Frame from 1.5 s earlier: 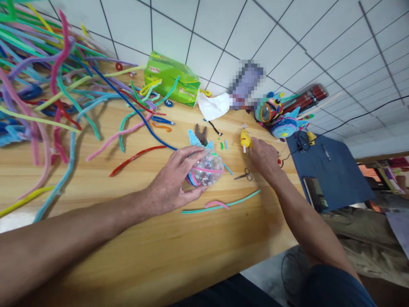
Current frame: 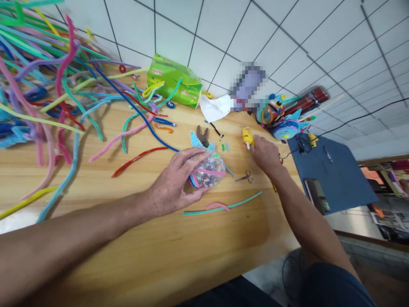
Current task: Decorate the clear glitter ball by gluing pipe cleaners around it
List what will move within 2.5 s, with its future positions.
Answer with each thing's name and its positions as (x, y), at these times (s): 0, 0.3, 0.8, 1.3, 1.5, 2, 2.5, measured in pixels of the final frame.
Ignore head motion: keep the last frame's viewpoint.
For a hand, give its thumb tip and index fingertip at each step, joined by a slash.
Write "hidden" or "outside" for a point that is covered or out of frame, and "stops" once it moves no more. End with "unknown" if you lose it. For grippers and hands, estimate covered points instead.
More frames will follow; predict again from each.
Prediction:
yellow hot glue gun: (248, 137) (247, 137) (256, 136) (250, 138) (264, 134) (252, 134) (260, 129)
right hand: (251, 143)/(253, 141) (252, 144)/(253, 142) (258, 144)/(258, 138) (254, 145)/(254, 141) (256, 141)/(256, 142) (245, 141)/(247, 147) (253, 136)/(255, 137)

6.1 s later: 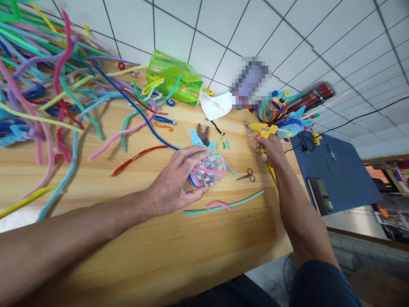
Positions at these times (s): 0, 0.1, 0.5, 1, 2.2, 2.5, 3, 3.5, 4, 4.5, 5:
yellow hot glue gun: (265, 131) (265, 131) (265, 131) (267, 131) (259, 131) (257, 131) (251, 136) (261, 130) (250, 137) (253, 134) (251, 138)

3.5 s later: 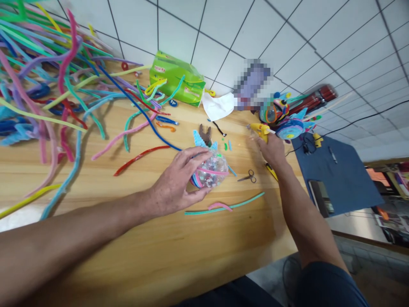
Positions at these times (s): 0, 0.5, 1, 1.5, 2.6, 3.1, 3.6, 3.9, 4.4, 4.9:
yellow hot glue gun: (262, 131) (251, 138) (254, 135) (252, 139) (257, 141) (256, 140) (258, 136) (255, 137) (274, 141) (276, 144)
right hand: (257, 138)/(262, 135) (255, 145)/(256, 141) (257, 142)/(258, 136) (255, 146)/(257, 142) (259, 145)/(260, 141) (258, 146)/(258, 142) (259, 143)/(259, 138) (258, 143)/(258, 139) (261, 145)/(260, 143) (261, 147)/(260, 144)

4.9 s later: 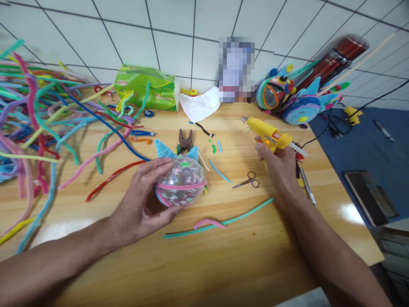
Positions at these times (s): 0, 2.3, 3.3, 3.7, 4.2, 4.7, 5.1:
yellow hot glue gun: (271, 136) (263, 140) stops
clear glitter ball with blue ears: (181, 182) (174, 186) (181, 181) stops
left hand: (178, 199)/(174, 162) (183, 212)/(165, 164) (157, 174)/(162, 168) (153, 172)/(161, 167) (153, 172)/(164, 167) stops
right hand: (255, 143)/(256, 138) (224, 181)/(232, 163) (185, 196)/(192, 166) (181, 209)/(192, 166) (188, 200)/(194, 165) stops

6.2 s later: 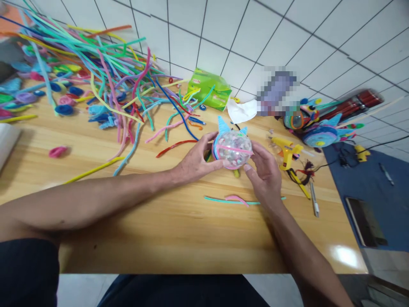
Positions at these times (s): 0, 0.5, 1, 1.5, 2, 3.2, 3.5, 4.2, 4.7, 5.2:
left hand: (230, 164)/(221, 135) (226, 167)/(224, 137) (223, 167)/(219, 137) (224, 168)/(219, 137) (225, 167)/(220, 138) (218, 151)/(219, 140) (215, 148)/(219, 140) (215, 150)/(217, 142) (228, 166)/(219, 143) (228, 165)/(219, 143)
right hand: (242, 166)/(249, 147) (238, 163)/(243, 149) (233, 167)/(243, 147) (232, 168)/(243, 147) (234, 168)/(244, 147) (236, 165)/(244, 154) (237, 165)/(243, 154) (235, 166)/(245, 152) (235, 166)/(243, 152) (240, 164)/(244, 153)

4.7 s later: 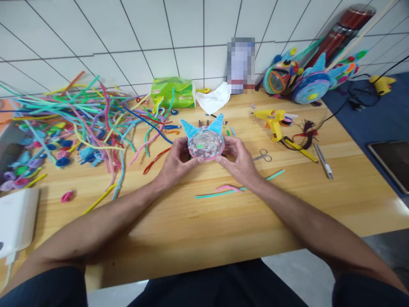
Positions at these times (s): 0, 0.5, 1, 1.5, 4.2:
left hand: (205, 161)/(194, 142) (206, 160)/(194, 141) (204, 158)/(195, 139) (205, 159)/(194, 139) (236, 276)/(226, 281)
right hand: (213, 158)/(221, 140) (217, 154)/(223, 141) (218, 155)/(224, 142) (215, 158)/(223, 143) (230, 132)/(237, 130)

